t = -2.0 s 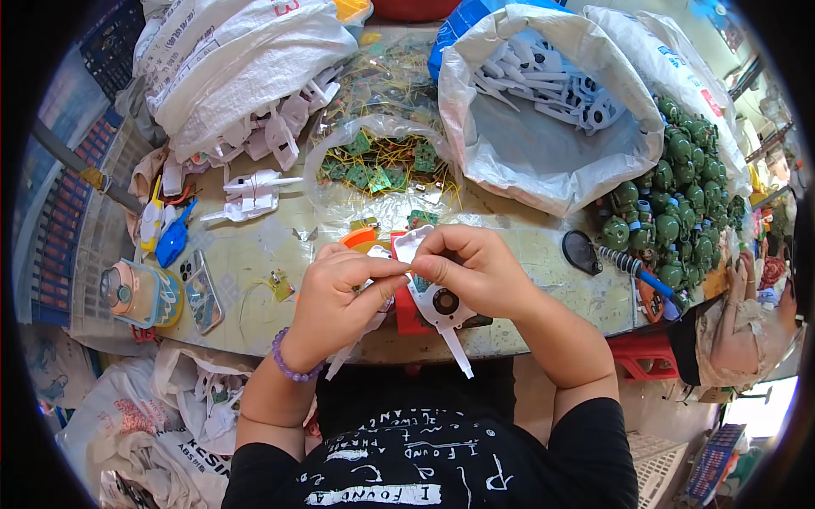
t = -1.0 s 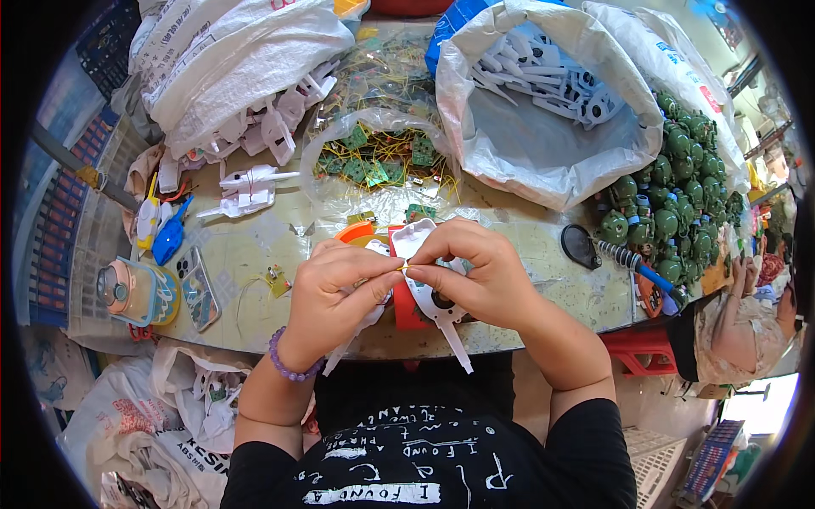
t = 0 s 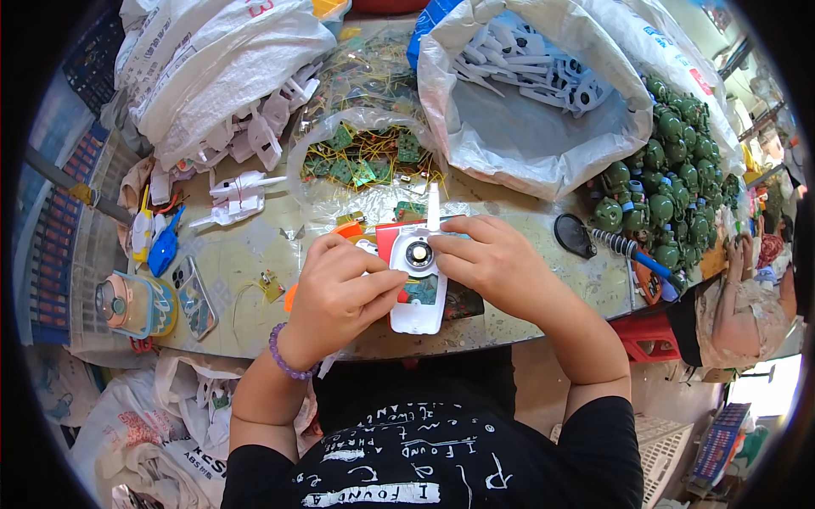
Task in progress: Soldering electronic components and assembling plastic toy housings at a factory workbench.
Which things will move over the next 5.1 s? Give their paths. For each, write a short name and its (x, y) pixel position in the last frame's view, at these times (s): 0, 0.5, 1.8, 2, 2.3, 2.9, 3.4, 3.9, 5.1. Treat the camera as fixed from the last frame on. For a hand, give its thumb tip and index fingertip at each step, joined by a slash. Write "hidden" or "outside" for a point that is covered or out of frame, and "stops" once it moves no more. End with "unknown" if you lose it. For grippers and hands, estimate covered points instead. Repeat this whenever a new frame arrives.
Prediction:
blue-handled soldering iron: (641, 257) (641, 257) (500, 329) (491, 327) (485, 327) (504, 303) (548, 306) (551, 305) (513, 307)
left hand: (392, 288)/(397, 279) (368, 282)/(372, 273) (395, 269)/(394, 270) (398, 268)/(394, 270) (397, 272)/(394, 272) (394, 272)/(393, 273) (395, 274)/(394, 271) (393, 273)/(394, 268) (400, 275)/(397, 274)
right hand: (458, 271)/(448, 262) (619, 272)/(623, 267) (507, 361)/(519, 345) (501, 357)/(511, 343) (497, 358)/(506, 344) (519, 323)/(516, 316) (579, 328)/(575, 313) (578, 329)/(576, 312) (521, 334)/(525, 324)

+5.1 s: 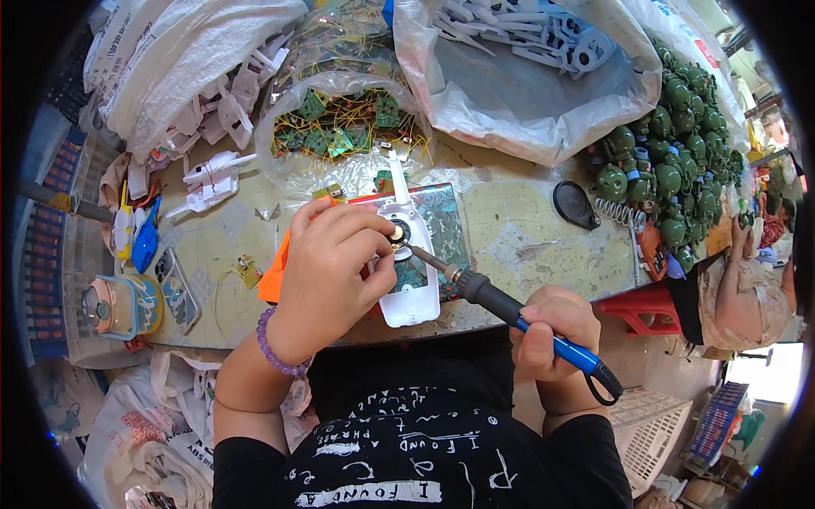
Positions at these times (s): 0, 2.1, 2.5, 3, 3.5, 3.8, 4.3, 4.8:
white toy front housing with speaker: (406, 257) (406, 257) (406, 257) (406, 257) (409, 255) (392, 247) (329, 251) (328, 250)
white toy back housing with wired board: hidden hidden hidden hidden (334, 270) (329, 270) (312, 259) (324, 256)
blue-handled soldering iron: (507, 309) (570, 298) (712, 281) (660, 233) stops
left hand: (380, 254)/(376, 254) (384, 257)/(381, 255) (379, 257)/(377, 256) (381, 258)/(378, 256) (313, 276)/(310, 271) (307, 331)/(321, 354) (341, 334)/(358, 338) (327, 301)/(360, 312)
right hand: (518, 323)/(523, 312) (589, 315)/(584, 301) (732, 287)/(721, 286) (637, 226)/(636, 226) (391, 183)/(396, 152) (366, 169)/(368, 141) (329, 368)/(298, 366) (364, 355)/(344, 340)

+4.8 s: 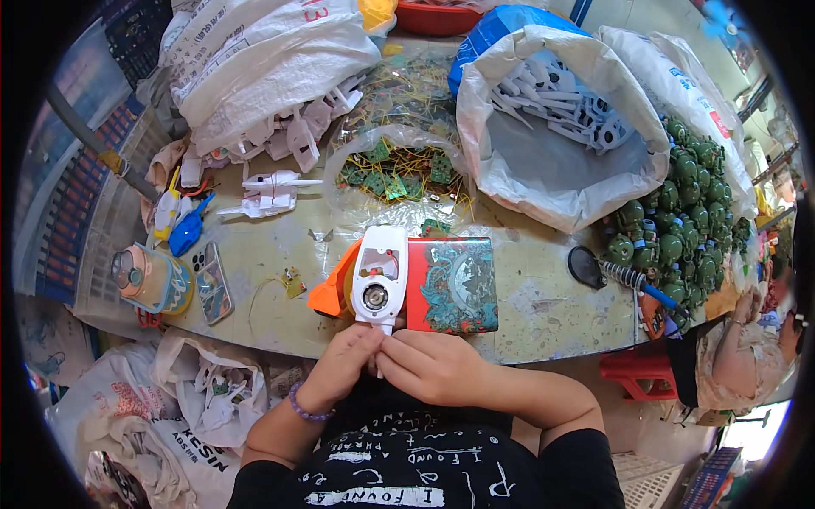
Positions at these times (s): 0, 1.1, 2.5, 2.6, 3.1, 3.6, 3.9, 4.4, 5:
white toy back housing: hidden hidden (363, 296) (369, 295) (349, 255) (376, 289) (378, 286) (389, 287) (389, 298)
green circuit board with yellow wires: hidden (436, 187) (434, 285) stops
left hand: (369, 321)/(394, 337) (197, 378)/(209, 376) (320, 276)/(335, 275) (329, 277)/(344, 275) (313, 213)/(331, 225) (391, 238)/(391, 230) (344, 258)/(338, 255) (375, 283)/(366, 274) (407, 277)/(407, 268)
right hand: (396, 371)/(383, 355) (446, 190)/(437, 170) (439, 287)/(431, 265) (441, 289)/(435, 271) (446, 278)/(450, 263) stops

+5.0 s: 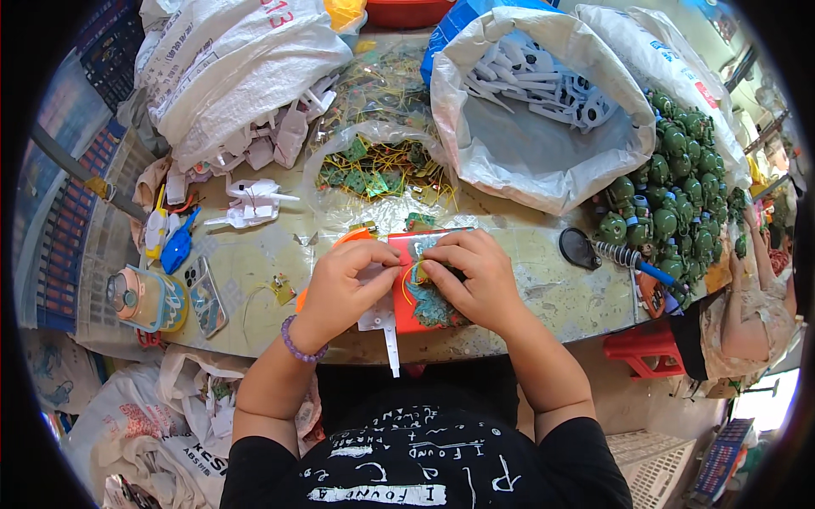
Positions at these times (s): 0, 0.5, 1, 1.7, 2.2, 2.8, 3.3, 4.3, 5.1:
green circuit board with yellow wires: (422, 272) (430, 277) (435, 274) (430, 382) hidden hidden hidden hidden hidden
left hand: (392, 272)/(391, 263) (354, 277)/(372, 262) (393, 285)/(392, 274) (392, 278)/(391, 272) (394, 282)/(392, 273) (399, 282)/(395, 274) (402, 281)/(398, 273) (400, 281)/(397, 273) (395, 284)/(373, 240)
right hand: (431, 266)/(432, 254) (430, 279)/(430, 261) (451, 273)/(449, 251) (439, 349)/(432, 332) (462, 356)/(462, 347) (411, 161)/(408, 157) (425, 164)/(423, 149) (424, 188)/(412, 165) (431, 249)/(429, 208)

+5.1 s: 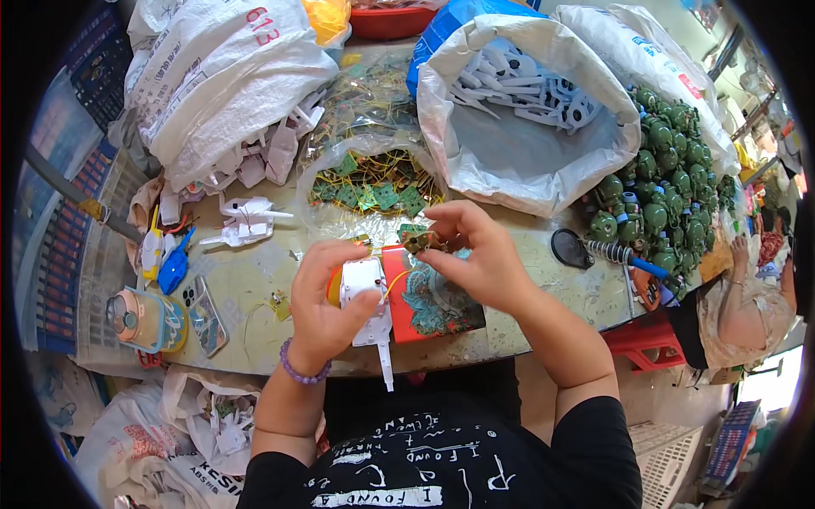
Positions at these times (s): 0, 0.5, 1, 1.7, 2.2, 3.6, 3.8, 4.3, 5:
blue-handled soldering iron: (639, 263) (639, 263) (639, 263) (639, 263) (639, 263) (512, 369) (493, 371) (480, 374) (478, 373)
green circuit board with yellow wires: (420, 241) (417, 257) (415, 235) (425, 269) (420, 278) (427, 276) stops
left hand: (391, 295)/(367, 254) (411, 289)/(408, 238) (405, 264)/(393, 221) (397, 288)/(398, 278) (394, 291)/(393, 284) (396, 298)/(393, 294) stops
right hand: (424, 260)/(420, 219) (433, 277)/(439, 250) (434, 238)/(427, 232) (437, 254)/(432, 242) (429, 272)/(424, 259) (528, 402)/(528, 379) (499, 402)/(501, 384) (476, 407)/(481, 390) (474, 409)/(480, 389)

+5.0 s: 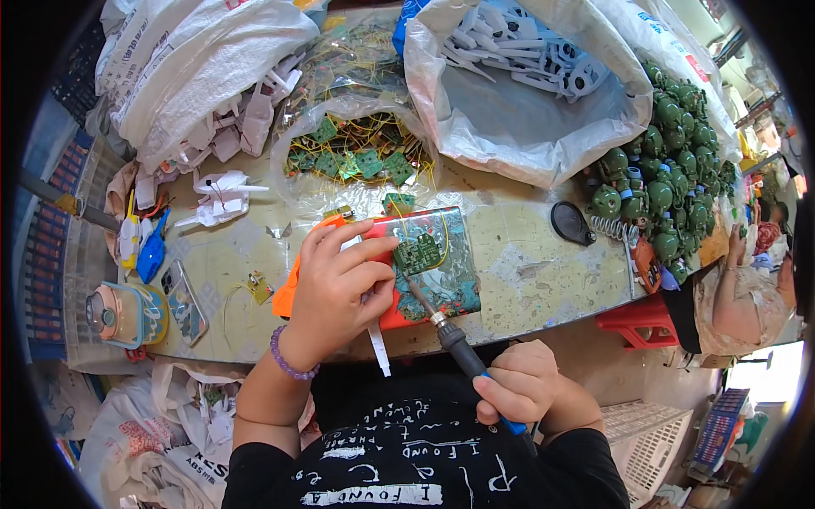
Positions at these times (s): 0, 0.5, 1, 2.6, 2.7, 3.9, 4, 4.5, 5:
blue-handled soldering iron: (474, 366) (476, 365) (500, 353) (489, 369) (488, 368) (502, 359) (502, 360) (515, 356) (524, 348)
white toy back housing: (363, 293) (362, 293) (362, 294) (361, 295) (361, 295) (361, 296) (360, 294) (349, 282) (355, 297)
left hand: (380, 280)/(382, 277) (383, 280)/(383, 278) (384, 280)/(384, 280) (386, 281)/(388, 279) (387, 281)/(388, 279) (384, 281)/(383, 282) (382, 282)/(380, 283) (317, 276)/(337, 264) (370, 277)/(375, 266)
right hand: (469, 403)/(476, 383) (473, 396)/(479, 379) (503, 392)/(510, 366) (489, 389)/(490, 376) (489, 389)/(489, 376) (505, 397)/(514, 372) (506, 398)/(514, 372) (516, 398)/(524, 369) (530, 383)/(533, 354)

